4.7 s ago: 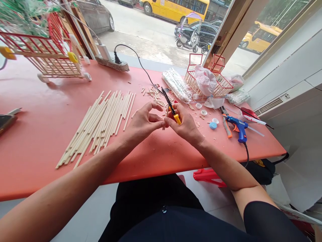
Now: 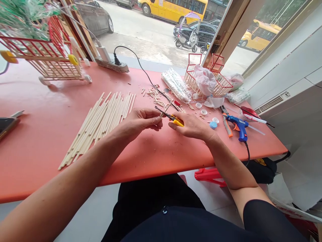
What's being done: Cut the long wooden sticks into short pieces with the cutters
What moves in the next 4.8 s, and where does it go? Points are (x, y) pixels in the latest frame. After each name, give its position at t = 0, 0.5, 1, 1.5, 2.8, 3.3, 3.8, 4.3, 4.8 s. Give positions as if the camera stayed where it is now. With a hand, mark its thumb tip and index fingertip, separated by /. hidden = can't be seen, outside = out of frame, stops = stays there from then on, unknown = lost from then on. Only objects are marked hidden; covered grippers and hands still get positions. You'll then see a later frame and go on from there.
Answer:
left hand: (168, 119)/(164, 119) (167, 117)/(164, 118) (164, 114)/(162, 115) (162, 113)/(162, 117) (166, 112)/(164, 118) (171, 113)/(163, 118) (163, 114)/(161, 117) (161, 110)/(161, 113) (164, 111)/(164, 116)
right hand: (169, 124)/(172, 125) (166, 123)/(176, 126) (164, 121)/(174, 121) (163, 123)/(168, 122) (164, 126)/(171, 127) (164, 125)/(171, 128) (160, 125)/(169, 129) (163, 124)/(169, 126) (162, 123)/(164, 121)

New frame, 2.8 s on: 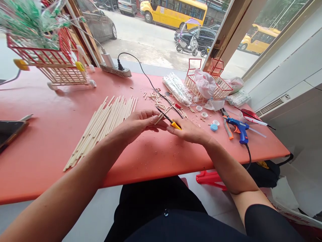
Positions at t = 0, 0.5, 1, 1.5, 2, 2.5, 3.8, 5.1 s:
right hand: (165, 128)/(172, 130) (165, 128)/(172, 130) (162, 127)/(171, 131) (164, 127)/(170, 129) (163, 126)/(165, 124) (163, 126)/(167, 127) (162, 124)/(172, 129) (164, 126)/(171, 130)

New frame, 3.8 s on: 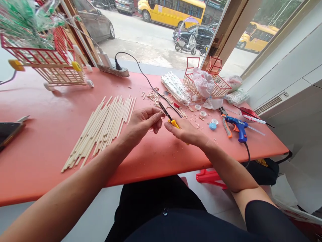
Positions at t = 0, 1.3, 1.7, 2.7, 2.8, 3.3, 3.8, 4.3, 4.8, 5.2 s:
yellow-handled wire cutters: (171, 120) (173, 120) (173, 120) (182, 108) (182, 108) (180, 110) stops
thin wooden stick: (161, 114) (160, 111) (161, 112) (135, 112) (136, 113) (137, 115) (134, 114) (134, 116) (134, 116) hidden
left hand: (168, 113)/(163, 117) (166, 112)/(162, 118) (165, 113)/(163, 119) (135, 113)/(135, 117) (136, 114)/(135, 117) (138, 115)/(135, 118) (132, 115)/(130, 117) (132, 114)/(130, 117) (132, 114)/(132, 117) (155, 125)/(155, 128)
right hand: (160, 124)/(170, 129) (162, 125)/(169, 129) (162, 126)/(174, 127) (175, 108)/(172, 119) (174, 109)/(171, 119) (173, 111)/(171, 122) (170, 114)/(173, 123) (169, 117)/(174, 124) (168, 118)/(173, 124) (170, 115)/(173, 123)

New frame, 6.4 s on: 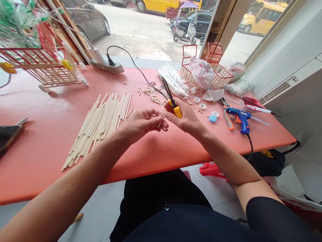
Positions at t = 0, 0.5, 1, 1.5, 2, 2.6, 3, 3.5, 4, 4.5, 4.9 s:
yellow-handled wire cutters: (174, 104) (177, 104) (167, 112) (164, 115) (166, 111) (171, 106) (168, 109) (178, 102) stops
short wooden stick piece: (162, 122) (167, 116) hidden hidden hidden (152, 111) stops
left hand: (167, 116)/(163, 119) (175, 111)/(171, 109) (169, 109)/(166, 105) (168, 114)/(166, 109) (165, 110)/(163, 112) (164, 104)/(163, 109) (163, 107)/(164, 110) (163, 102)/(163, 107) (164, 103)/(165, 109) stops
right hand: (159, 114)/(166, 109) (167, 110)/(170, 105) (159, 119)/(160, 106) (162, 121)/(158, 107) (158, 119)/(162, 104) (159, 117)/(165, 100) (159, 117)/(163, 102) (164, 108)/(169, 96) (165, 108)/(168, 98) stops

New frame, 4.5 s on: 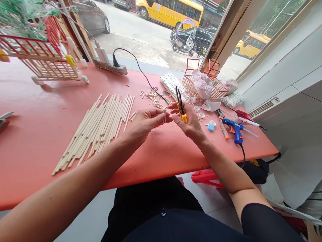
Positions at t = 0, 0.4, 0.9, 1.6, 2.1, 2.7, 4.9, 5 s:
yellow-handled wire cutters: (182, 111) (182, 110) (182, 111) (173, 116) (187, 105) (189, 103) (228, 93) (228, 93)
left hand: (175, 112)/(170, 116) (175, 111)/(171, 116) (175, 111)/(170, 116) (173, 116)/(170, 117) (172, 113)/(169, 116) (175, 112)/(170, 116) (179, 102)/(182, 104) (180, 102)/(182, 104)
right hand: (171, 115)/(173, 106) (171, 115)/(173, 106) (171, 116)/(172, 106) (163, 125)/(166, 109) (175, 111)/(176, 102) (178, 109)/(178, 101) (225, 89)/(212, 80) (225, 89)/(212, 80)

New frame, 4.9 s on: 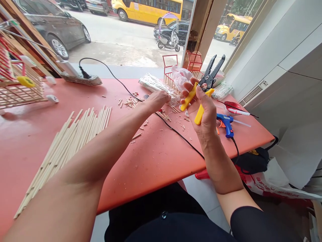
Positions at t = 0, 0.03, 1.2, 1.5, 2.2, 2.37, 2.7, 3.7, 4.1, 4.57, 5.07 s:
yellow-handled wire cutters: (204, 86) (204, 86) (198, 87) (199, 87) (193, 90) (180, 95) (156, 113) (153, 118) (153, 120) (159, 115) (162, 113)
short wooden stick piece: hidden hidden hidden hidden hidden (157, 106) (147, 118) (144, 124) hidden hidden hidden
left hand: (164, 103)/(166, 105) (164, 103)/(166, 104) (158, 100)/(162, 101) (158, 107)/(156, 106) (162, 103)/(161, 102) (162, 109)/(159, 107) (153, 120)/(149, 118) (145, 119)/(148, 120) (146, 120)/(149, 121) (126, 122)/(120, 127) (123, 129)/(120, 134)
right hand: (197, 83)/(187, 74) (197, 83)/(187, 74) (190, 87)/(181, 80) (189, 87)/(180, 81) (182, 91)/(178, 85) (167, 101)/(169, 91) (146, 125)/(150, 106) (142, 130)/(145, 112) (142, 130)/(145, 113) (148, 122)/(151, 106) (150, 119)/(153, 104)

